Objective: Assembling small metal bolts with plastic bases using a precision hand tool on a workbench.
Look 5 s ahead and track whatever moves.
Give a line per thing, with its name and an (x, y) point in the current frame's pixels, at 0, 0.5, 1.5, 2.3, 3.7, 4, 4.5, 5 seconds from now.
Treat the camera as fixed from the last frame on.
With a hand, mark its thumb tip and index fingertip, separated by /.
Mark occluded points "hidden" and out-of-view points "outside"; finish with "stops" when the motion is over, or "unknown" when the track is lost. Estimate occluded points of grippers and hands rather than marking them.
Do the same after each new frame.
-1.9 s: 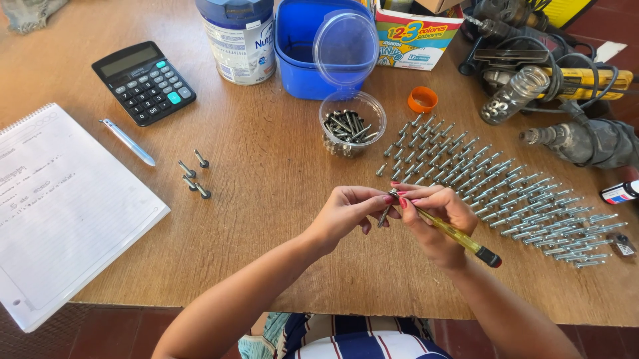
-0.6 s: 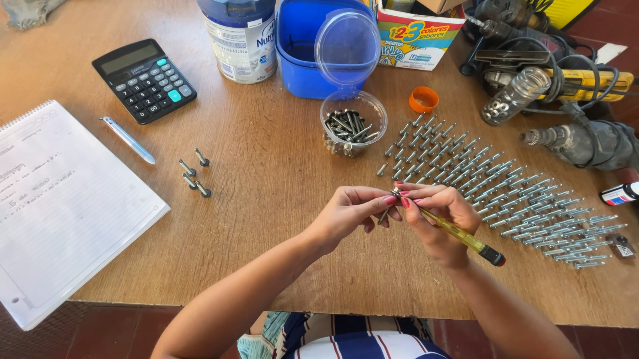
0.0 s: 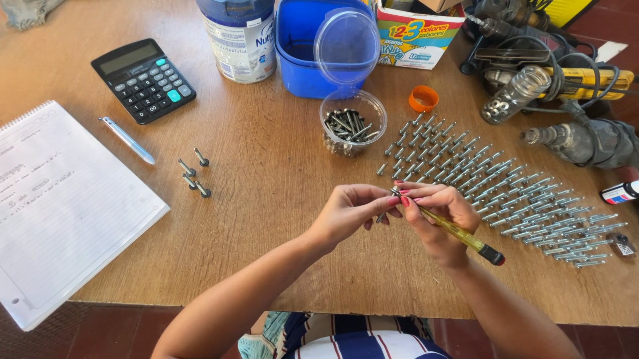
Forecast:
yellow screwdriver with black cap: (457, 231) (456, 232) (461, 231) (425, 222) (421, 171) (394, 133) (382, 143) (284, 141)
metal bolt with black washer: (386, 205) (387, 208) (386, 199) (389, 191) (389, 152) (363, 130) (358, 138) hidden
left hand: (395, 200)/(398, 197) (398, 206)/(400, 199) (392, 203)/(392, 197) (388, 193)/(387, 181) (330, 191)/(329, 174) (307, 189)/(309, 179) (309, 195)/(311, 187) (312, 191)/(314, 186)
right hand: (400, 201)/(415, 207) (400, 203)/(414, 207) (404, 198)/(418, 203) (386, 206)/(379, 199) (393, 151)/(389, 150) (383, 113)/(383, 116) (374, 122)/(366, 131) (256, 140)/(247, 120)

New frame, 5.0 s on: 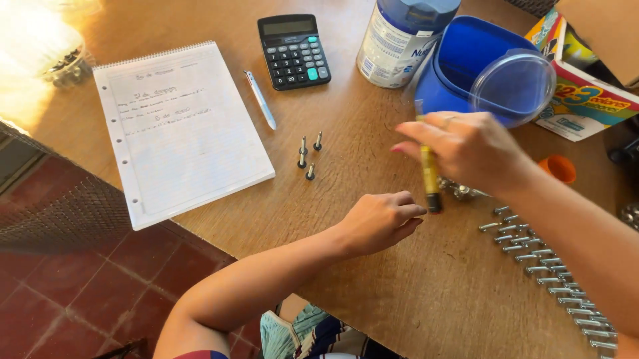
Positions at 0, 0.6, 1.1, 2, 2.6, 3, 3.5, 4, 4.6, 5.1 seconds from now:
yellow screwdriver with black cap: (428, 165) (347, 158) (417, 163) (553, 336) (610, 305) (616, 299) (605, 320) (605, 327) (605, 329) (607, 334)
metal bolt with black washer: (318, 141) (319, 141) (386, 128) (509, 247) (479, 257) (488, 263) (489, 264) (487, 265) (489, 270) (487, 270)
left hand: (420, 221)/(422, 216) (409, 219)/(412, 212) (417, 225)/(420, 218) (534, 256)/(528, 246) (501, 257)/(501, 261) (511, 261)/(512, 265) (510, 260)/(517, 269) (508, 262)/(515, 270) stops
right hand: (398, 152)/(401, 129) (331, 136)/(326, 133) (403, 132)/(399, 127) (535, 291)/(539, 281) (554, 266)/(546, 252) (550, 270)/(548, 263) (544, 276)/(546, 278) (546, 281)/(549, 282) (544, 283)/(547, 284) (545, 284)/(548, 287)

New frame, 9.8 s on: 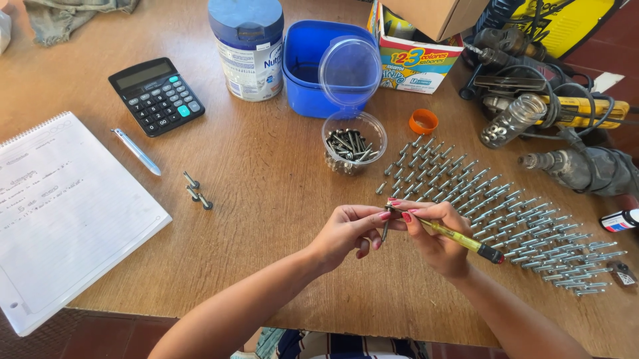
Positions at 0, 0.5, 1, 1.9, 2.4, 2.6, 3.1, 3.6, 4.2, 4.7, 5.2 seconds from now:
yellow screwdriver with black cap: (453, 235) (451, 239) (455, 237) (458, 224) (455, 205) (467, 195) (427, 188) (428, 191) (428, 195) stops
metal bolt with black washer: (386, 223) (386, 227) (389, 223) (380, 216) (379, 217) (379, 204) (362, 195) (360, 198) stops
left hand: (391, 215)/(399, 213) (392, 221)/(392, 219) (391, 218)/(398, 213) (380, 206)/(390, 211) (380, 207)/(387, 215) (381, 193)/(388, 202) (365, 183)/(370, 191) (361, 188)/(369, 195) stops
right hand: (404, 215)/(410, 216) (397, 220)/(404, 220) (400, 216)/(407, 216) (415, 209)/(415, 205) (407, 203)/(406, 200) (405, 195)/(402, 189) (377, 181)/(380, 178) (377, 184)/(380, 182) stops

